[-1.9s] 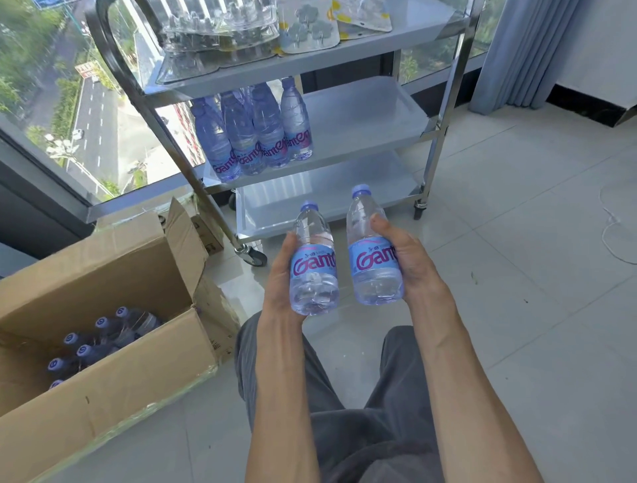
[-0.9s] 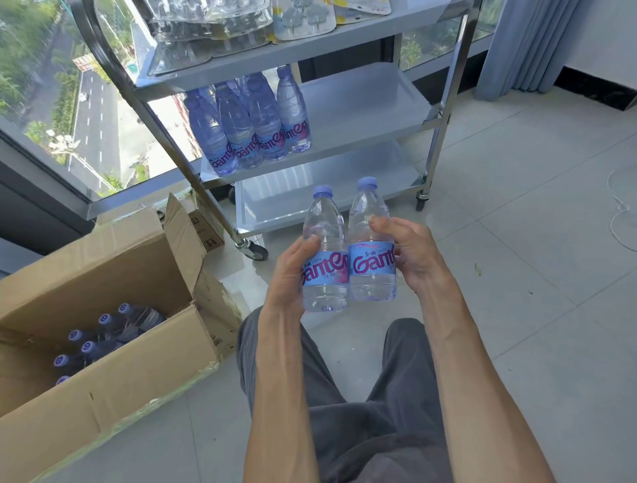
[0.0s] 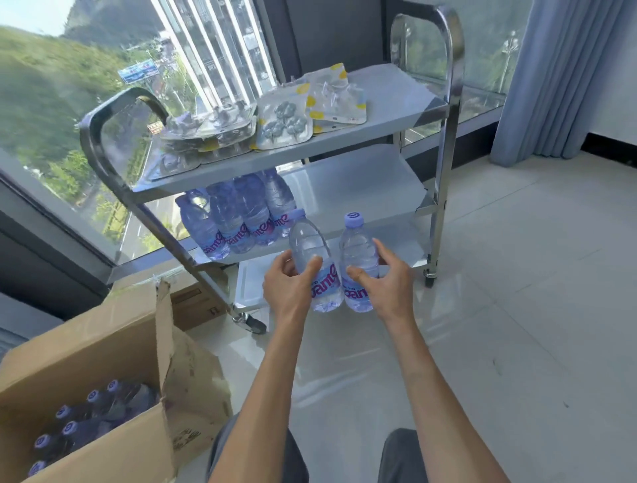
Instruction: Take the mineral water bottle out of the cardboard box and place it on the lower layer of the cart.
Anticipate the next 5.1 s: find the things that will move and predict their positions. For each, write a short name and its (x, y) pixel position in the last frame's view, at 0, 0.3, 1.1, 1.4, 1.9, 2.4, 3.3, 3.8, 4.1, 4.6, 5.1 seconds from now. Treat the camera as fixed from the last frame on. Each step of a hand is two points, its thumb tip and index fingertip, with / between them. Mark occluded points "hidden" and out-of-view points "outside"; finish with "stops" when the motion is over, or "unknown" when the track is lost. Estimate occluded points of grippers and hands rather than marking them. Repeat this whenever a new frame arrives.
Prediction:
Ganten water bottle: (315, 262) (321, 206) (311, 189) (312, 192) (312, 192) (312, 192) (288, 194) (285, 192) (290, 183) stops
Ganten water bottle: (358, 262) (366, 213) (336, 183) (337, 181) (338, 184) (338, 184) (315, 188) (308, 194) (279, 201) stops
Ganten water bottle: (280, 202) (280, 202) (280, 202) (280, 202) (282, 197) (284, 188) (270, 181) hidden hidden hidden hidden
left hand: (319, 258)/(303, 252) (328, 207)/(314, 204) (318, 194)/(309, 190) (299, 217)/(294, 218) (290, 214)/(283, 219) (289, 204)/(286, 207) (297, 212)/(282, 204) (286, 218)/(288, 216) (259, 241)/(250, 241) (254, 237)/(226, 240) (249, 242)/(226, 241)
right hand: (349, 269)/(359, 252) (359, 222)/(370, 209) (336, 190)/(345, 174) (332, 200)/(342, 181) (340, 207)/(349, 190) (341, 206)/(351, 191) (315, 213)/(326, 199) (312, 219)/(318, 205) (284, 229)/(290, 211) (276, 223)/(285, 201) (282, 220)/(290, 202)

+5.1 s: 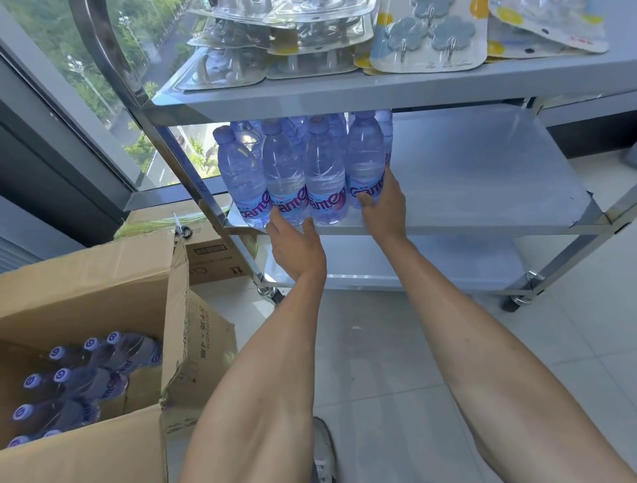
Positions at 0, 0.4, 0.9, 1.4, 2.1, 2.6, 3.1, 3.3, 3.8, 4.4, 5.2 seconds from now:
Ganten water bottle: (91, 382) (91, 382) (91, 382) (91, 382) (91, 382) (67, 389) (72, 389) (70, 392) (48, 284) (271, 242) (392, 236)
left hand: (307, 216)/(275, 207) (301, 227)/(275, 214) (313, 235)/(279, 221) (309, 280)/(268, 263) (46, 371)/(41, 368) (56, 385)/(46, 377) (58, 376)/(55, 373) (48, 382)/(44, 378) outside (111, 184)/(123, 176) (357, 305)/(371, 294)
right hand: (361, 194)/(378, 169) (362, 183)/(381, 159) (385, 208)/(405, 183) (358, 299)/(370, 261) (108, 285)/(99, 264) (126, 369)/(133, 349) (133, 381)/(143, 361) (130, 369)/(139, 349) outside/(32, 285) (229, 271)/(258, 252) (421, 227)/(407, 233)

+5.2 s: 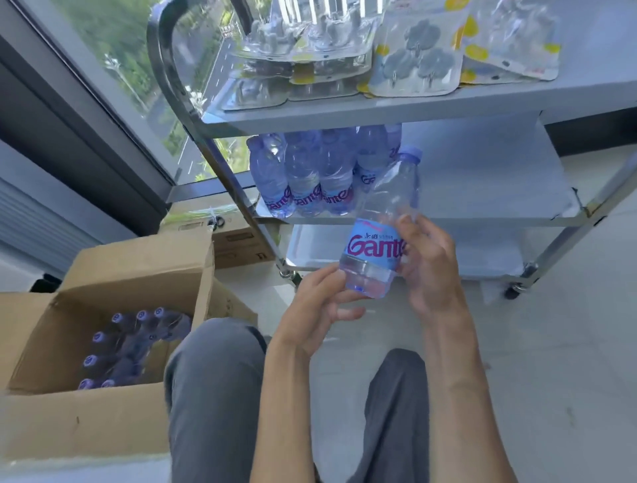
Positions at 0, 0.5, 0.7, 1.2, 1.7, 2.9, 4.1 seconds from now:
Ganten water bottle: (381, 225) (377, 267) (368, 270) (360, 275) (349, 223) (364, 169) (369, 168)
left hand: (349, 274)/(363, 268) (364, 308)/(383, 296) (361, 325)/(371, 299) (318, 291)/(350, 297) (328, 264)/(348, 256) (311, 187)/(251, 184) (311, 192)/(254, 183)
right hand: (394, 218)/(386, 222) (385, 213)/(378, 212) (369, 229)/(361, 221) (376, 228)/(390, 224) (324, 235)/(348, 216) (371, 160)/(376, 156) (413, 144)/(394, 149)

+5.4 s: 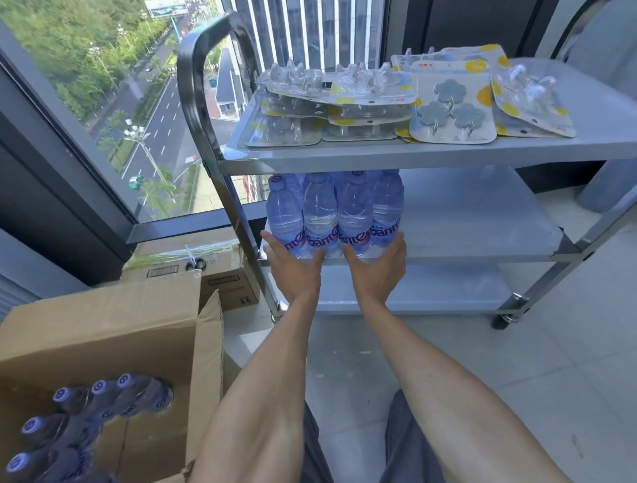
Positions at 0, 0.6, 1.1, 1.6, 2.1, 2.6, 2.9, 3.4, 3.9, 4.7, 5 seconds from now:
Ganten water bottle: (145, 391) (145, 391) (145, 391) (145, 391) (142, 394) (112, 384) (116, 287) (301, 248) (346, 272) (410, 278) (398, 276)
left hand: (324, 245)/(264, 230) (119, 282)/(121, 282) (94, 414)/(83, 411) (117, 415)/(101, 404) (116, 395)/(115, 393) (69, 364)/(64, 359) (40, 241)/(39, 237) (261, 274)/(300, 286) (309, 326)/(330, 324) (379, 318)/(406, 323) (402, 327)/(396, 322)
right hand: (348, 243)/(400, 235) (240, 287)/(242, 266) (140, 382)/(146, 359) (165, 407)/(175, 383) (175, 395)/(183, 374) (84, 398)/(96, 373) (68, 308)/(93, 263) (268, 251)/(302, 238) (333, 286)/(348, 258) (417, 300)/(441, 251) (408, 298)/(419, 272)

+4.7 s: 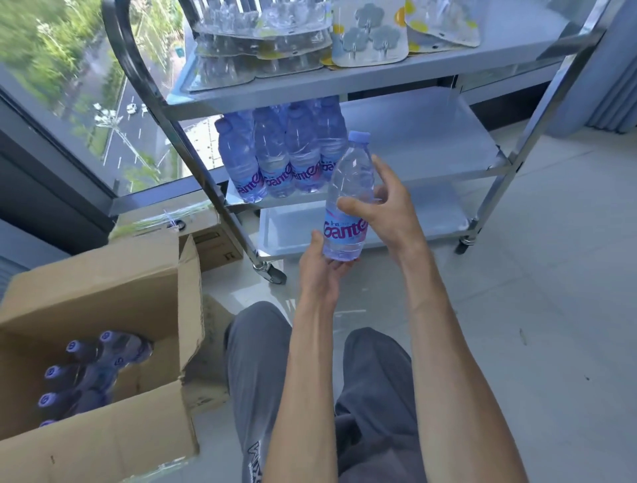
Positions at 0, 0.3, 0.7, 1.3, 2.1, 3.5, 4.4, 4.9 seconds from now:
Ganten water bottle: (349, 198) (341, 197) (342, 164) (331, 146) stops
left hand: (319, 230)/(343, 232) (339, 235)/(339, 236) (289, 182)/(233, 189) (296, 161)/(230, 174) (298, 163)/(232, 174) (297, 174)/(235, 178) (296, 176)/(234, 178) (294, 185)/(231, 177)
right hand: (339, 203)/(362, 163) (335, 206)/(346, 185) (326, 175)/(346, 162) (321, 158)/(336, 142) (324, 148)/(339, 126) (327, 171)/(342, 143) (334, 175)/(348, 149) (333, 173)/(356, 149)

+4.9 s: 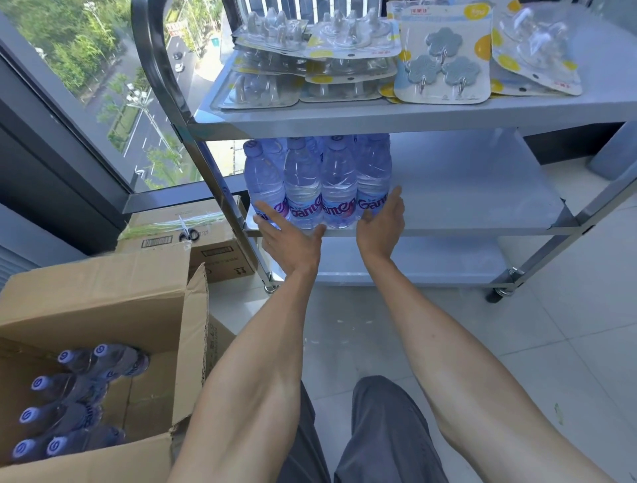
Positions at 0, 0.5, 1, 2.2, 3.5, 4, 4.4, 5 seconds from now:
Ganten water bottle: (85, 441) (85, 441) (85, 441) (67, 434) (99, 284) (310, 244) (411, 263) (455, 248)
left hand: (324, 221)/(256, 205) (300, 240)/(243, 213) (226, 268)/(211, 255) (83, 408)/(73, 402) (69, 235)/(83, 242) (284, 264)/(309, 286) (344, 294)/(371, 306) (426, 290)/(430, 287)
right hand: (370, 211)/(399, 188) (360, 248)/(380, 223) (291, 276)/(305, 258) (136, 355)/(143, 338) (104, 265)/(114, 275) (324, 221)/(318, 237) (405, 215)/(421, 221) (445, 207)/(439, 212)

